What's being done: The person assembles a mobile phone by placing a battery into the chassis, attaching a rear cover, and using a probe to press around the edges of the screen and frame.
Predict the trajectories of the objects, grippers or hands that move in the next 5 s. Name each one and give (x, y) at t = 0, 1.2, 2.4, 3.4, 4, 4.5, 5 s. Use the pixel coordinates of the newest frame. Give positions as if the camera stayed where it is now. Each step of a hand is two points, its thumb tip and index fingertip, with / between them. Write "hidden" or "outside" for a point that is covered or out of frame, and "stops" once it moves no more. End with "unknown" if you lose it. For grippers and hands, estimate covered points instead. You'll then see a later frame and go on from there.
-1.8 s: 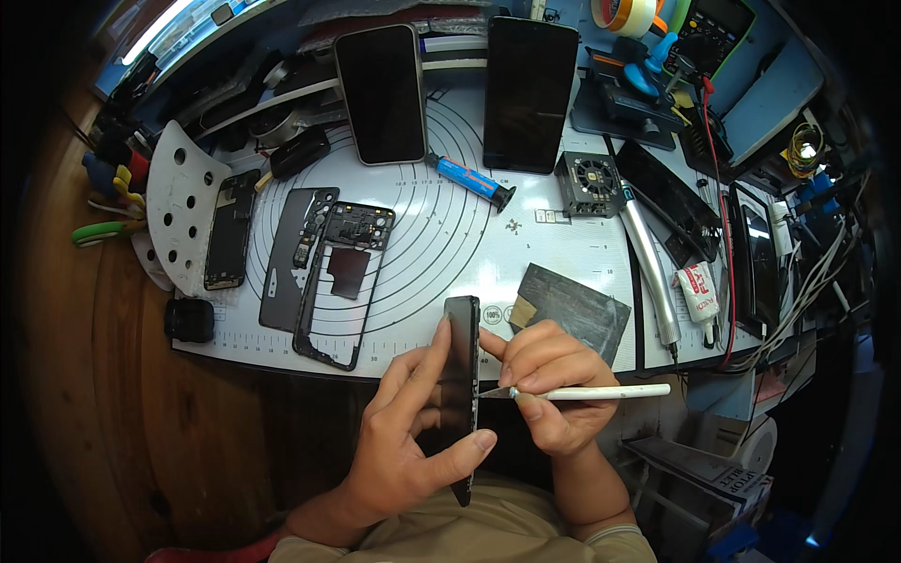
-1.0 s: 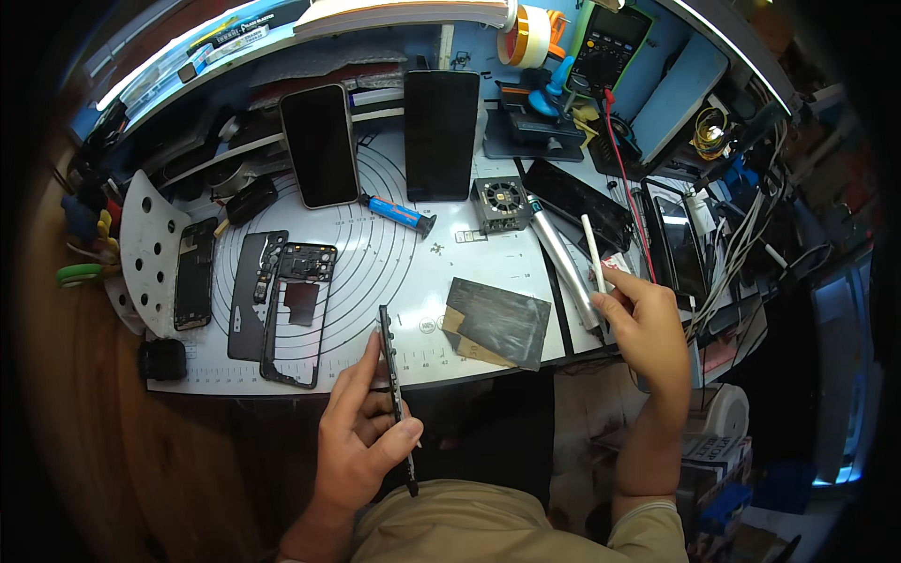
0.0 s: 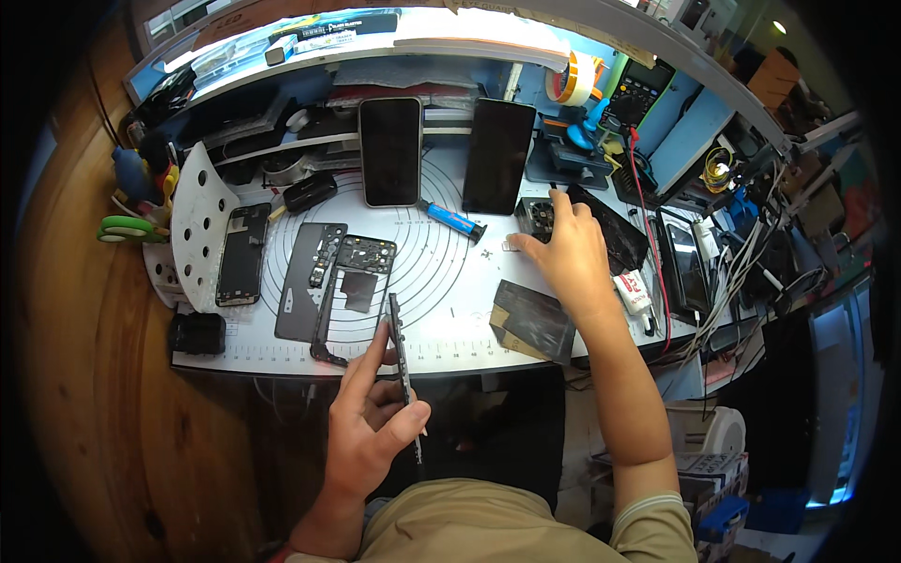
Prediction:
black smartphone with exposed battery: (405, 383) (457, 313) stops
cube-shaped UV lamp with fan: (536, 217) (519, 315) (515, 327) (514, 325) (512, 325) (511, 325) hidden
left hand: (420, 407)/(385, 335) (491, 359)/(426, 275) (507, 367)/(411, 265) stops
right hand: (522, 239)/(555, 197) (505, 354)/(526, 274) (499, 353)/(517, 286) (499, 356)/(519, 275) unknown

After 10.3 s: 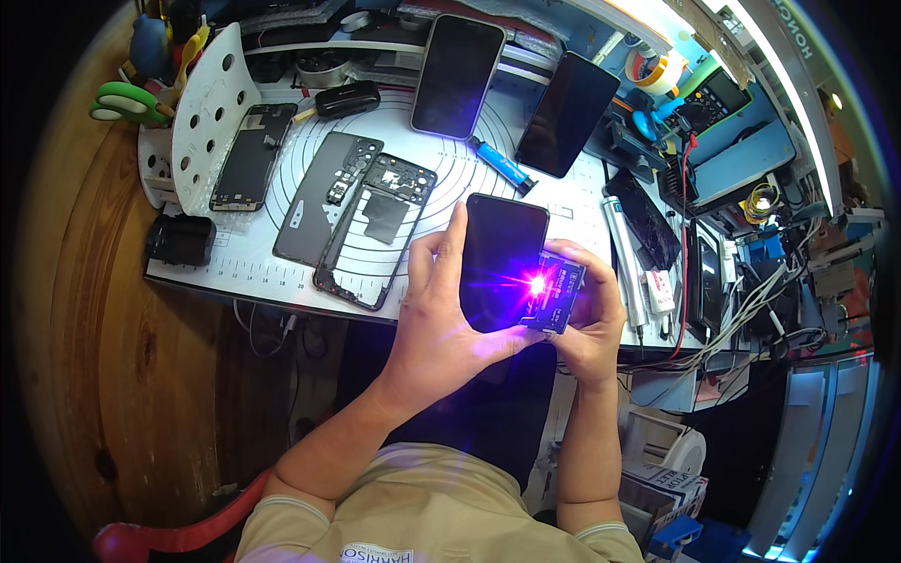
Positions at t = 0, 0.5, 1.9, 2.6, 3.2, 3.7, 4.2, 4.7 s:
black smartphone with exposed battery: hidden hidden (496, 268) (468, 308) (441, 352) (444, 381) stops
cube-shaped UV lamp with fan: (552, 293) (552, 293) (545, 294) (559, 276) (668, 236) (580, 212) stops
right hand: (528, 327)/(562, 246) (529, 324)/(562, 248) (531, 325)/(562, 249) (541, 329)/(574, 230) (672, 255)/(661, 219) (576, 237)/(598, 186) (515, 415)/(498, 407) (516, 409)/(500, 403)

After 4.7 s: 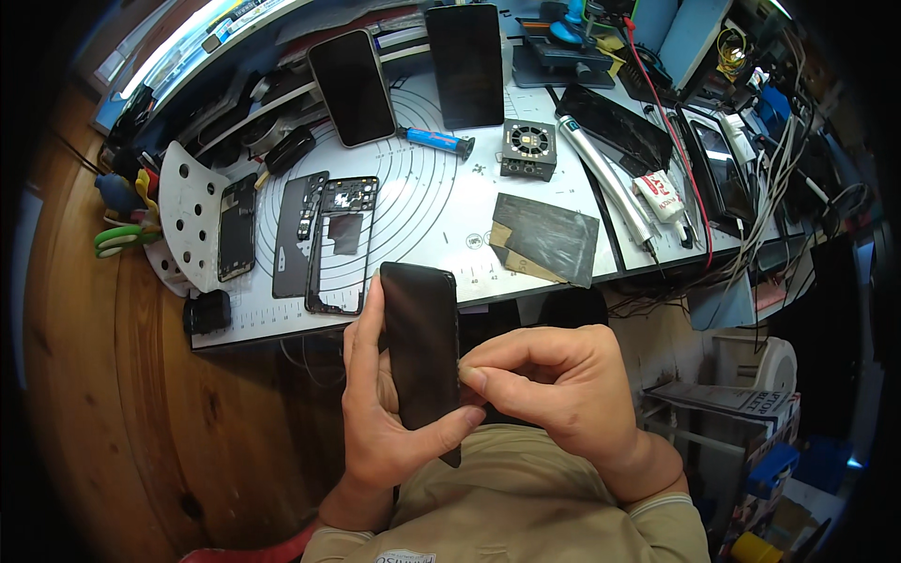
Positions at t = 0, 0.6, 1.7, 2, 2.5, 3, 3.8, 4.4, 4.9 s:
black smartphone with exposed battery: (422, 359) hidden (418, 357) (419, 356) (290, 362) (265, 362) (274, 344) (316, 338) (341, 328)
black phone midframe: (342, 243) (342, 243) (342, 243) (342, 243) (342, 243) (342, 243) (367, 249) (406, 299) (424, 287)
tiny phone side button: hidden hidden hidden hidden (476, 300) (453, 240) hidden hidden hidden
right hand: (479, 375)/(465, 372) (475, 376)/(460, 371) (474, 373)/(461, 370) (473, 372)/(459, 367) (488, 316)/(485, 301) (465, 258)/(463, 250) (424, 311)/(418, 295) (491, 399)/(493, 399) (508, 394)/(502, 396)

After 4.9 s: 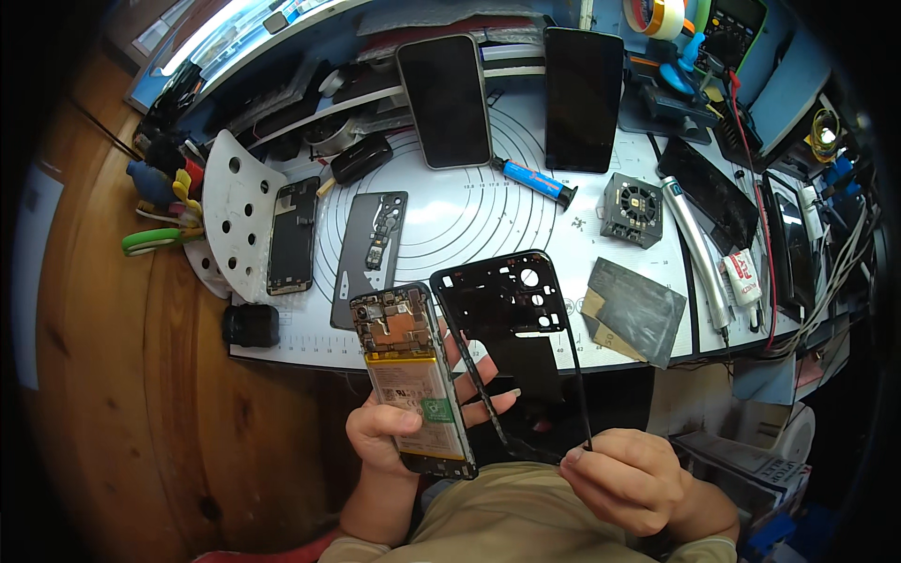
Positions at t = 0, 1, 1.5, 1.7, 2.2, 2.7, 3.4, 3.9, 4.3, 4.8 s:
black smartphone with exposed battery: (412, 383) (383, 376) (383, 378) (390, 382) (389, 382) (392, 381) (395, 382) (390, 381) (356, 376) (369, 396)
black phone midframe: (515, 360) (486, 386) (476, 362) (475, 366) (455, 368) (451, 367) (450, 363) (451, 363) (447, 375) (438, 388)
tiny phone side button: hidden (536, 296) (536, 296) (539, 295) (488, 325) (487, 326) (485, 317) (491, 308) (487, 316) (482, 325)
left hand: (400, 434)/(432, 318) (362, 409)/(384, 313) (377, 394)/(387, 345) (385, 399)/(396, 347) (395, 404)/(410, 344) (397, 401)/(413, 346) (400, 399)/(414, 344) (395, 393)/(407, 343) (347, 395)/(363, 341) (370, 414)/(384, 361)
right hand: (571, 466)/(570, 472) (565, 441)/(563, 431) (566, 323)/(566, 309) (550, 314)/(552, 307) (510, 342)/(497, 327) (507, 340)/(495, 325) (500, 326)/(497, 316) (511, 324)/(512, 311) (531, 331)/(530, 312) (499, 338)/(495, 332)

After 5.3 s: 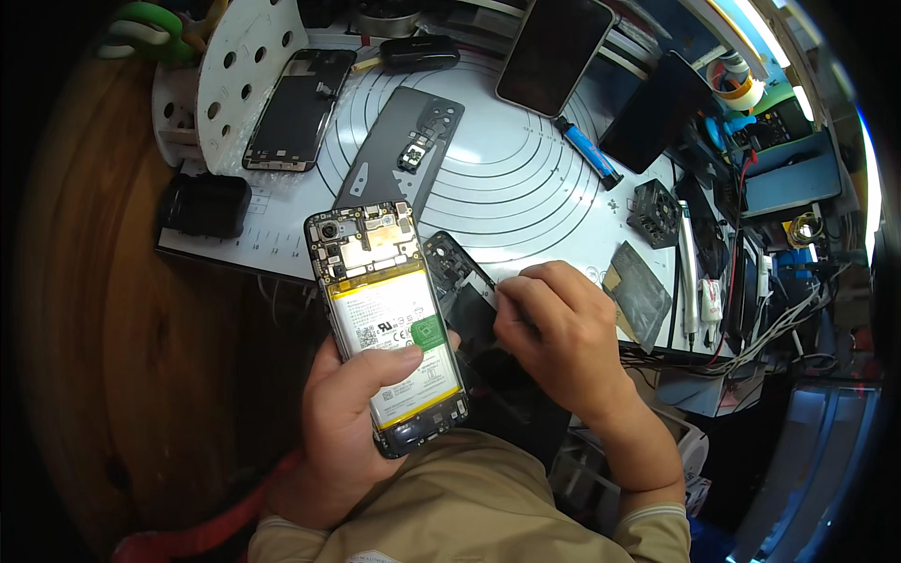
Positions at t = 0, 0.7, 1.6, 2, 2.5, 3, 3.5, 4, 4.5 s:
black smartphone with exposed battery: (387, 329) (390, 328) (393, 324) (393, 324) (398, 324) (405, 325) (417, 331) (418, 329) (402, 321)
black phone midframe: (479, 327) (480, 322) (481, 314) (481, 315) (484, 312) (488, 314) (489, 311) (488, 313) (501, 319)
left hand: (400, 356)/(414, 288) (400, 354)/(415, 286) (404, 348)/(420, 284) (413, 347)/(423, 283) (415, 348)/(430, 287) (429, 352)/(437, 294) (448, 356)/(455, 300) (449, 351)/(457, 300) (416, 339)/(433, 283)
right hand: (508, 302)/(513, 294) (510, 291)/(514, 285) (519, 303)/(512, 280) (517, 305)/(512, 277) (518, 289)/(517, 276) (516, 287)/(518, 276) (516, 292)/(525, 288) (520, 280)/(522, 274) (576, 273)/(564, 260)

